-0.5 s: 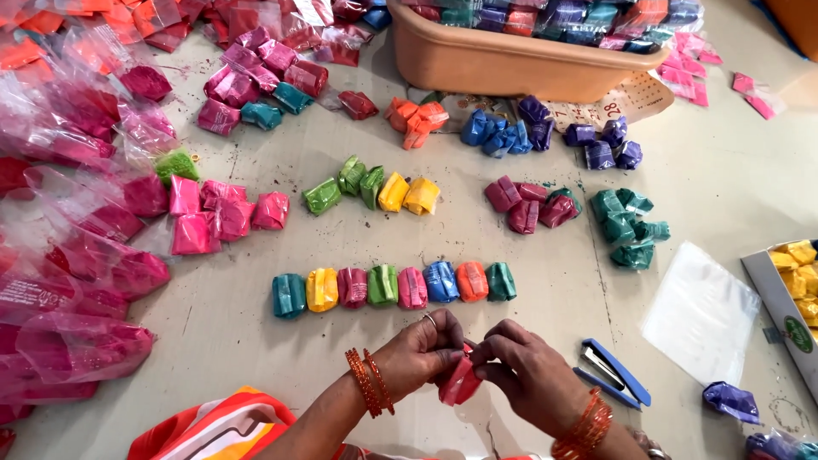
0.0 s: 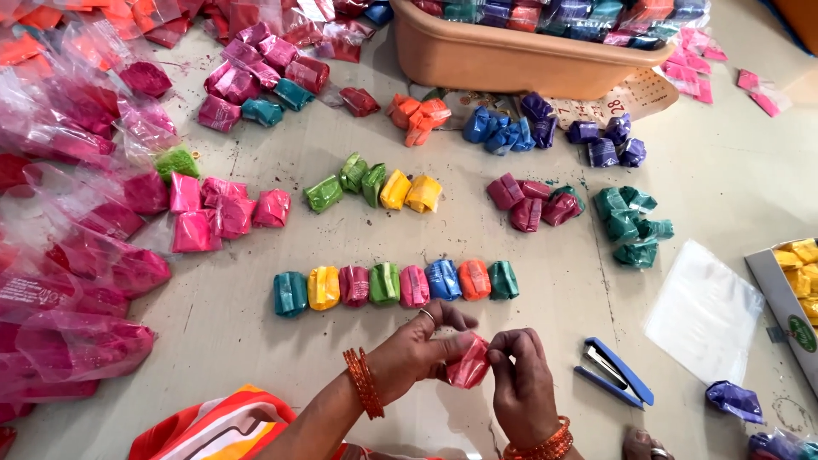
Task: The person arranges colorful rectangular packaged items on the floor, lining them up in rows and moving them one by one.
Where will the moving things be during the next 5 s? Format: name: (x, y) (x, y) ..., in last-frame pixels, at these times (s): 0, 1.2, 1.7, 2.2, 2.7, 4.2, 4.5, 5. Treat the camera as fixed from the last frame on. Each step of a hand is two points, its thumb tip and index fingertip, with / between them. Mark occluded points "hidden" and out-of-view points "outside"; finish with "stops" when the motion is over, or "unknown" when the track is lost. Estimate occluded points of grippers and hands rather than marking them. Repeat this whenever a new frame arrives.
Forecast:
red plastic-wrapped packet: (468, 362) (465, 347) (454, 369) (444, 405) (441, 391) (527, 283) (535, 270) (523, 276)
left hand: (464, 342)/(459, 329) (448, 332)/(453, 324) (425, 357)/(425, 337) (432, 377)/(428, 347) (446, 391)/(439, 369) (355, 340)/(340, 297) (358, 348)/(338, 302) (363, 354)/(338, 310)
right hand: (491, 354)/(493, 350) (489, 351)/(482, 331) (476, 352)/(475, 342) (476, 383)/(463, 364) (451, 376)/(443, 354) (523, 305)/(522, 307) (545, 266)/(538, 277) (528, 272)/(542, 261)

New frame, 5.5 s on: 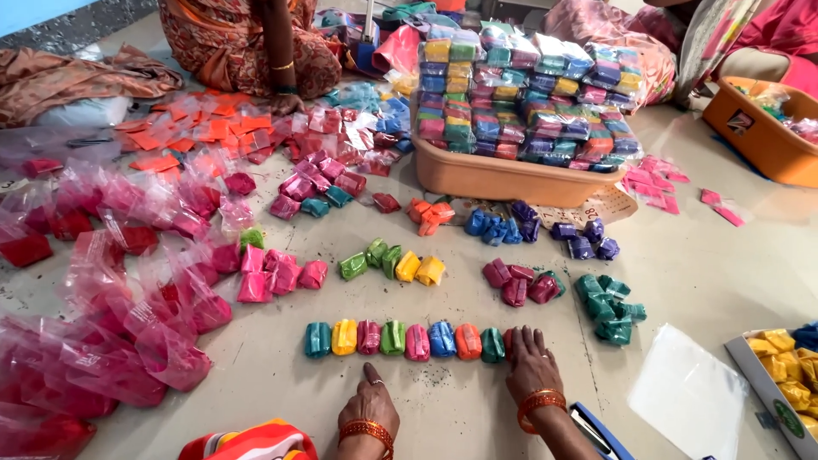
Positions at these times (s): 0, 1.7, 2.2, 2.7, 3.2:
purple plastic-wrapped packet: (529, 229) (471, 312) (461, 380) (452, 414) (451, 419)
right hand: (517, 372)/(519, 326) (495, 314)/(491, 303) (477, 393)/(485, 381) (468, 417)/(475, 410) (462, 412)/(477, 416)

